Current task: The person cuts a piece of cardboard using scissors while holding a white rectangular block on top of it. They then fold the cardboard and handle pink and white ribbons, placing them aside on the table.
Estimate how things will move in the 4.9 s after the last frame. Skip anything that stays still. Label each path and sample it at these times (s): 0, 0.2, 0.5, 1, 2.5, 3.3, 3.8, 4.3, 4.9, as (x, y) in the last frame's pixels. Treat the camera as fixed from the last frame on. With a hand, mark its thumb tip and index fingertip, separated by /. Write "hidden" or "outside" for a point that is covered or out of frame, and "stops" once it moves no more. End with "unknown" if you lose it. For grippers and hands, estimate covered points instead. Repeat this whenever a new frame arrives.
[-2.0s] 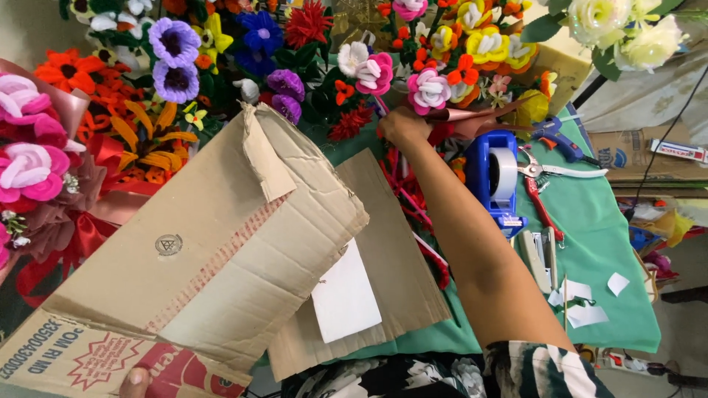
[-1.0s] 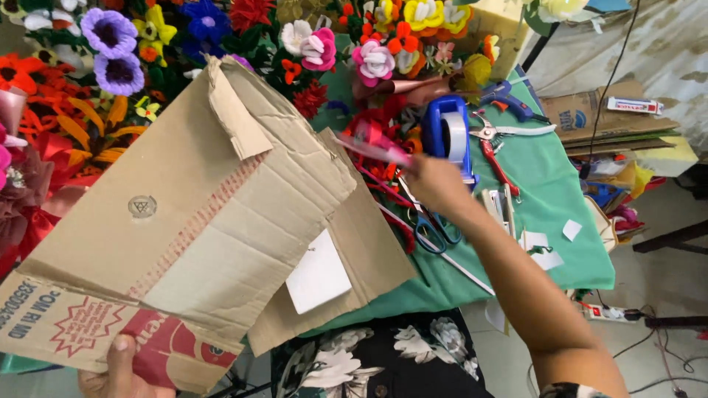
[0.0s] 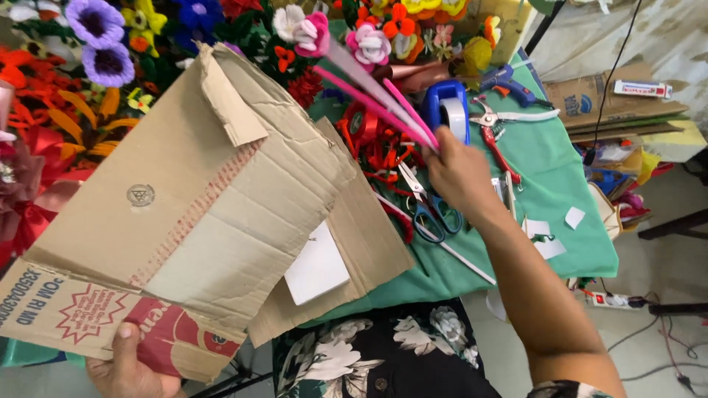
folded brown cardboard with red print: (183, 217) (191, 216) (224, 207) (260, 203) (306, 211) stops
bunch of pink and white pipe cleaners: (398, 113) (413, 203) (438, 239) (443, 242) (344, 212) (264, 177) (242, 191) (236, 192) (242, 187)
left hand: (132, 326)/(85, 301) (140, 321)/(99, 296) (175, 299)/(136, 271) (212, 281)/(185, 254) (262, 264)/(242, 213) (290, 207)/(297, 210) (289, 201)/(294, 203) (307, 203)/(306, 198) (325, 204)/(330, 201)
right hand: (424, 151)/(432, 156) (444, 224)/(449, 230) (453, 258)/(463, 257) (463, 266)/(458, 271) (325, 252)/(324, 246) (360, 237)/(355, 227) (418, 185)/(381, 191) (380, 213)/(381, 215) (345, 203)/(344, 202)

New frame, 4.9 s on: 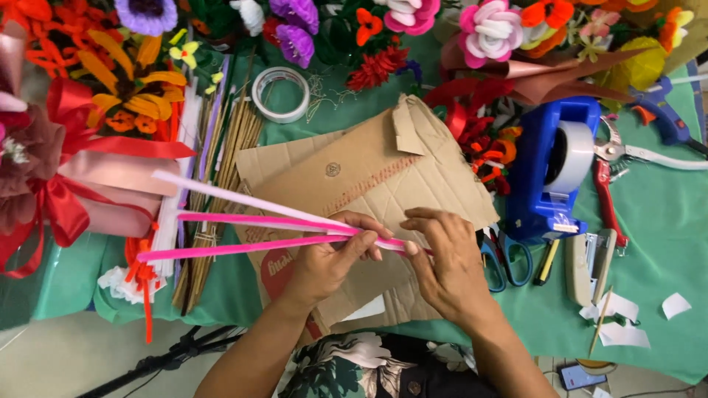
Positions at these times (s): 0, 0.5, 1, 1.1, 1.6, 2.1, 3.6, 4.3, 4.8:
folded brown cardboard with red print: (367, 210) (367, 210) (367, 210) (367, 210) (367, 210) (367, 210) (325, 216) (329, 210) (338, 214)
bunch of pink and white pipe cleaners: (285, 229) (302, 186) (188, 114) (211, 162) (192, 170) stops
blue-handled scissors: (501, 254) (501, 254) (501, 254) (501, 254) (501, 254) hidden (489, 239) (495, 263) (613, 226)
left hand: (378, 235)/(385, 228) (372, 237)/(386, 231) (199, 185)/(192, 182) (205, 195)/(203, 190) (187, 209)/(165, 174) (201, 240)/(175, 206) (322, 309)/(324, 263) (327, 323)/(323, 263) (337, 307)/(344, 262)
right hand: (404, 240)/(402, 235) (385, 253)/(375, 222) (381, 260)/(364, 253) (380, 259)/(365, 255) (386, 259)/(371, 256) (457, 207)/(453, 195) (499, 276)/(515, 250) (508, 304)/(514, 271) (622, 254)/(631, 211)

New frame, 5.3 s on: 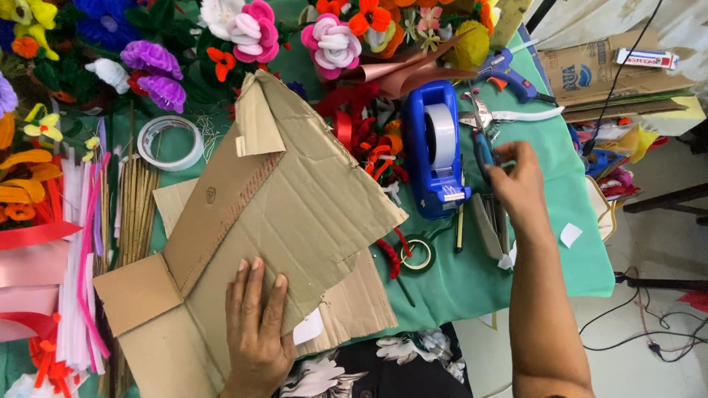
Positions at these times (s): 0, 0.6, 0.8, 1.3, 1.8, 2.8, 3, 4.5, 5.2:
folded brown cardboard with red print: (252, 245) (253, 254) (255, 276) (249, 274) stops
blue-handled scissors: (482, 144) hidden hidden hidden (470, 153) stops
blue tape dispenser: (435, 149) (435, 149) (435, 152) (433, 154) (431, 148) (426, 119) (426, 117) (426, 110) (426, 110)
left hand: (280, 319)/(281, 279) (282, 324)/(293, 284) (290, 325)/(311, 283) (306, 332)/(310, 281) (311, 333)/(312, 280) stops
right hand: (493, 170)/(497, 154) (459, 119)/(467, 98) (439, 99)/(456, 82) (397, 116)/(437, 76) (401, 103)/(431, 82) (405, 66)/(424, 38) (409, 70)/(431, 57) (590, 176)/(596, 185) (557, 199)/(556, 199)

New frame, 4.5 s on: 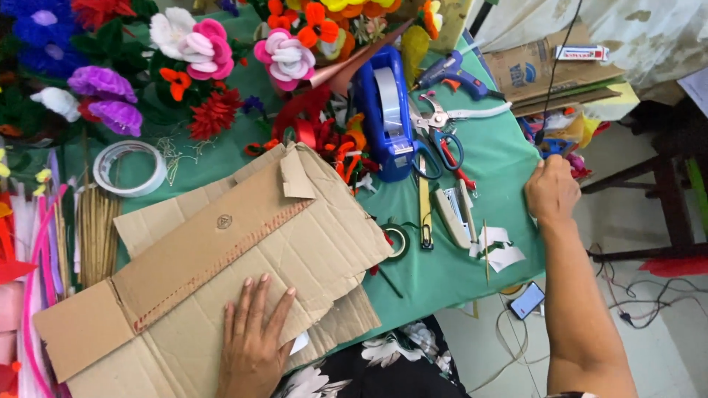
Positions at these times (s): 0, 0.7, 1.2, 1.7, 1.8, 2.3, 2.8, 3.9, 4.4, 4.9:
right hand: (542, 162)/(548, 169) (515, 186)/(514, 185) (478, 197)/(465, 179) (471, 205)/(477, 195) (479, 207)/(487, 207) (528, 220)/(527, 212) (491, 251)/(499, 265) (477, 230)/(479, 210) (451, 227)/(465, 190) (451, 208)/(466, 177)

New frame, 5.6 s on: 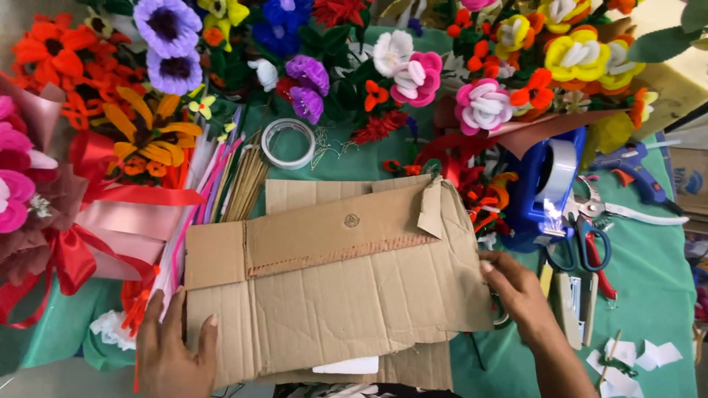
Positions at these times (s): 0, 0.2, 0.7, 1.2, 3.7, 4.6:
folded brown cardboard with red print: (337, 285) (336, 284) (372, 262) (410, 262) (561, 279) (542, 344)
left hand: (211, 316)/(181, 290) (217, 317)/(177, 289) (209, 301)/(186, 272) (228, 293)/(225, 255) (467, 280)/(456, 270) (470, 295)/(493, 252)
right hand: (484, 265)/(476, 257) (470, 272)/(471, 275) (536, 278)/(535, 264) (593, 294)/(592, 268) outside (539, 378)/(511, 333)

